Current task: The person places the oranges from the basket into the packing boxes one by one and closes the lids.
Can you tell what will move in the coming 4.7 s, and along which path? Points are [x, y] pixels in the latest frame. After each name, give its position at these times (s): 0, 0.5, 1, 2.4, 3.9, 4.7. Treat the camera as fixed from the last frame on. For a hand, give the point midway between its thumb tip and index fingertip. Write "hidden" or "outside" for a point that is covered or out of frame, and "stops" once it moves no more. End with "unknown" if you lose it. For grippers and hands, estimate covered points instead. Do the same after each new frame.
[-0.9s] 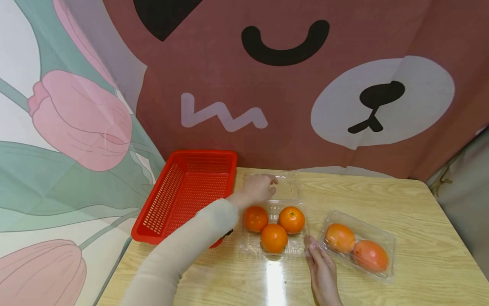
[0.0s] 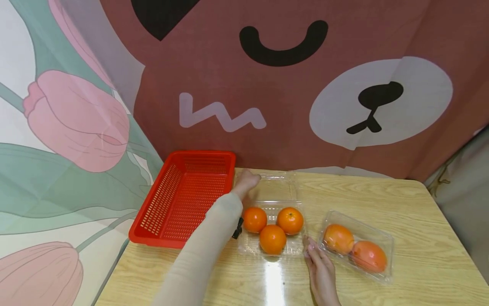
clear plastic clamshell box: [271, 218] [271, 219] [272, 215] [274, 223] [272, 229] [273, 229]
left hand: [255, 177] [253, 181] [254, 178] [247, 195] [249, 252] [244, 259]

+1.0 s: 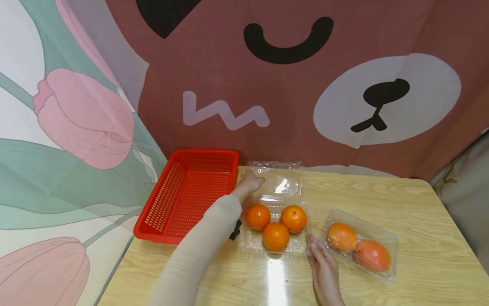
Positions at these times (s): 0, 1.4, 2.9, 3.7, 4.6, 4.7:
clear plastic clamshell box: [275, 213] [277, 221] [276, 227] stops
left hand: [257, 176] [250, 193] [253, 250] [247, 257] [246, 250] [247, 251]
right hand: [313, 240] [312, 244] [313, 248] [313, 249] stops

